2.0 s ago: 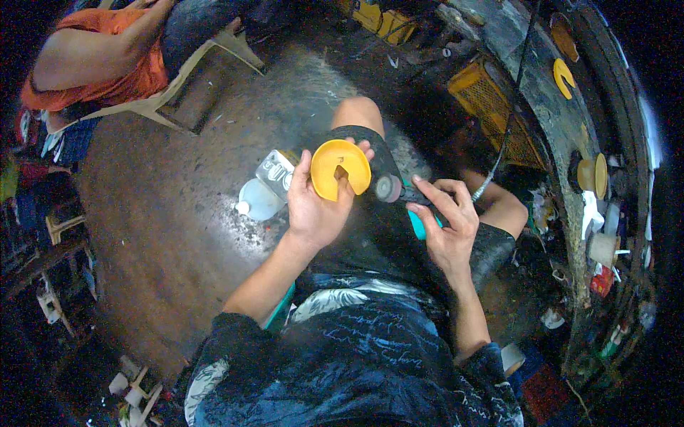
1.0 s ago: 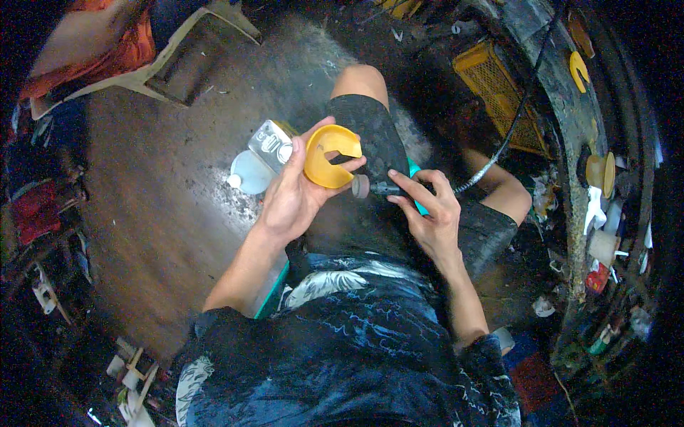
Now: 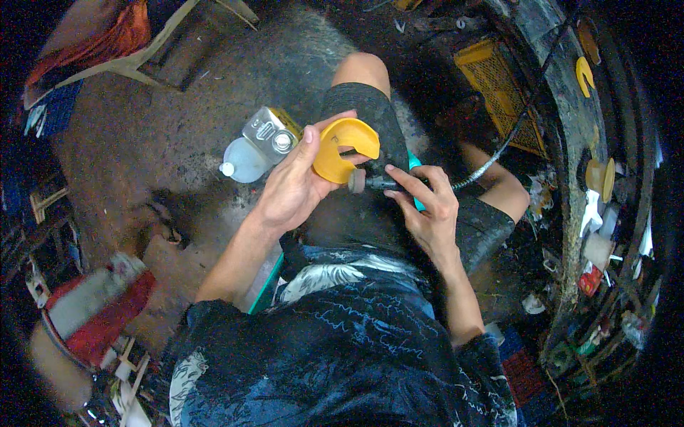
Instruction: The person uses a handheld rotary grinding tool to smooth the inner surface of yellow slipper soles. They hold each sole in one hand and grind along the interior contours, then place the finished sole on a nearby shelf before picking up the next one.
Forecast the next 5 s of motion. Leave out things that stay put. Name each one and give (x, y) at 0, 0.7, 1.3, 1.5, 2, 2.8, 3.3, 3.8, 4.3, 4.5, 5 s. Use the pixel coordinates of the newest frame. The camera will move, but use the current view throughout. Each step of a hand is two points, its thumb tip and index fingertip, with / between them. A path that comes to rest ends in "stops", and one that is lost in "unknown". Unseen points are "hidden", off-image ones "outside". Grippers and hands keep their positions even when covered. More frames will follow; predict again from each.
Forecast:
yellow notched heel sole: (343, 148) (336, 143) (337, 145) (334, 142) (344, 145) (356, 158) (341, 143) (359, 89) (580, 61) (590, 67) (590, 67)
handheld rotary grinder: (383, 183) (394, 163) (395, 161) (392, 162) (406, 159) (393, 164) (440, 154) (407, 134) (396, 129) (397, 130) (385, 122)
left hand: (304, 123)/(350, 119) (310, 153)/(330, 98) (312, 159)/(332, 101) (298, 146)/(331, 97) (310, 131)/(355, 107) (326, 140)/(375, 126) (310, 125)/(357, 118) (388, 90)/(378, 75) (590, 61)/(586, 56) (571, 39)/(546, 6) unknown
right hand: (390, 194)/(390, 168) (394, 177)/(402, 152) (398, 175)/(404, 151) (398, 175)/(405, 151) (406, 174)/(419, 149) (398, 178)/(409, 154) (437, 166)/(450, 149) (409, 144)/(422, 134) (392, 137)/(403, 126) (392, 133)/(401, 123) (386, 125)/(396, 117)

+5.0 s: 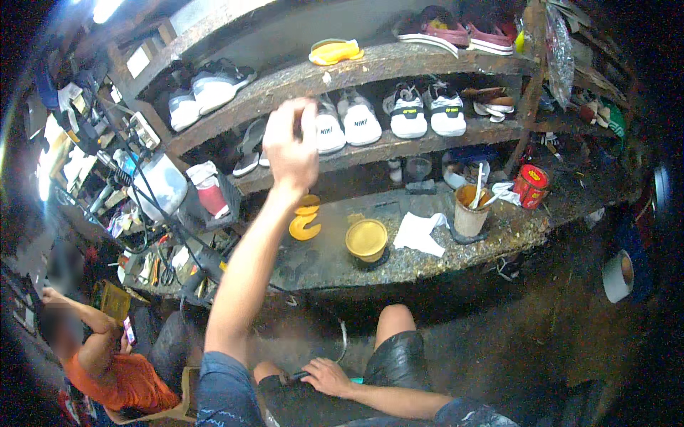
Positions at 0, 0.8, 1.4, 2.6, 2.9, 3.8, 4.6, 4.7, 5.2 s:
handheld rotary grinder: (300, 376) (299, 382) (309, 376) (304, 376) (316, 382) (296, 394) (297, 405) (297, 407) (290, 409)
stack of yellow soles: (336, 51) (338, 49) (294, 84) (302, 257) stops
yellow notched heel sole: hidden hidden hidden (285, 250) (235, 379) (277, 408) (273, 409) (272, 409) (263, 413)
left hand: (309, 111)/(309, 108) (336, 46)/(322, 50) (274, 83)/(288, 80) (277, 251)/(275, 249) (214, 368)/(232, 359) (257, 407)/(274, 394) (257, 410)/(267, 392) (257, 411)/(265, 393) (250, 419)/(253, 394)
right hand: (301, 378)/(304, 368) (302, 384)/(302, 374) (308, 378)/(309, 369) (308, 379)/(305, 368) (315, 387)/(304, 379) (305, 397)/(291, 389) (307, 408)/(294, 399) (308, 409)/(294, 399) (300, 413)/(287, 403)

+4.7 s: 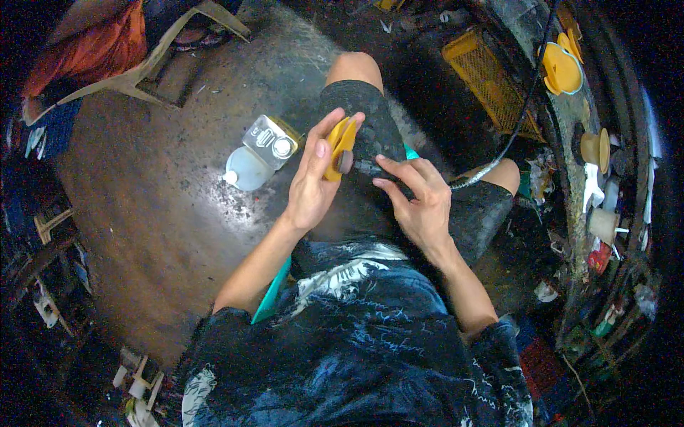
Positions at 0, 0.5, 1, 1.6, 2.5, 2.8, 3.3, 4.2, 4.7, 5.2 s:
handheld rotary grinder: (372, 168) (372, 169) (412, 163) (406, 159) (384, 163) (383, 166) (369, 175) (397, 168) (386, 168) (376, 157)
yellow notched heel sole: (340, 148) (336, 152) (331, 156) (337, 146) (343, 151) (341, 152) (340, 151) (318, 147) (323, 151) (332, 156)
left hand: (318, 137)/(341, 110) (311, 153)/(333, 101) (290, 144)/(334, 128) (293, 124)/(339, 110) (298, 139)/(335, 106) (295, 145)/(329, 105) (296, 153)/(320, 103) (274, 132)/(305, 113) (291, 130)/(325, 109) (309, 137)/(343, 115)
right hand: (382, 181)/(384, 156) (378, 185)/(381, 160) (413, 179)/(423, 153) (408, 171)/(416, 149) (391, 179)/(395, 155) (390, 184)/(394, 160) (377, 190)/(384, 165) (401, 183)/(409, 159) (393, 182)/(399, 158) (386, 170)/(388, 147)

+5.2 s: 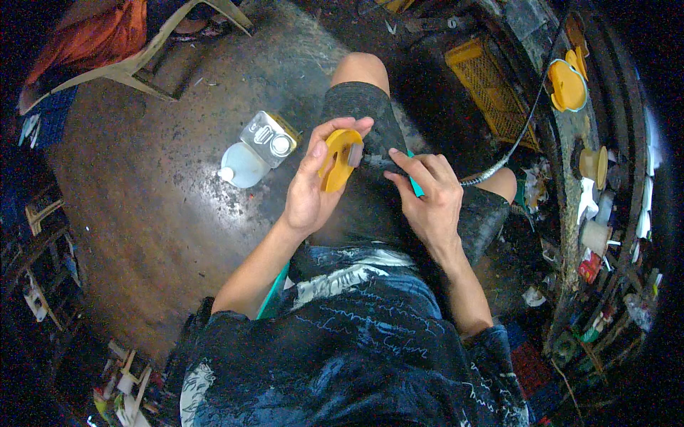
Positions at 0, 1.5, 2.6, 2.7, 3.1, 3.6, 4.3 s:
handheld rotary grinder: (381, 162) (372, 188) (410, 168) (400, 169) (387, 158) (387, 177) (393, 172)
yellow notched heel sole: (339, 159) (333, 155) (329, 157) (333, 156) (344, 159) (333, 155) (321, 145)
left hand: (317, 138)/(351, 118) (306, 136)/(340, 114) (305, 144)/(339, 117) (315, 147)/(347, 122) (331, 147)/(360, 132) (314, 146)/(346, 125) (289, 139)/(328, 123)
right hand: (390, 175)/(393, 153) (381, 199)/(385, 176) (411, 181)/(419, 159) (406, 182)/(412, 160) (395, 172)/(400, 150) (394, 187)/(402, 166) (397, 185)/(405, 159)

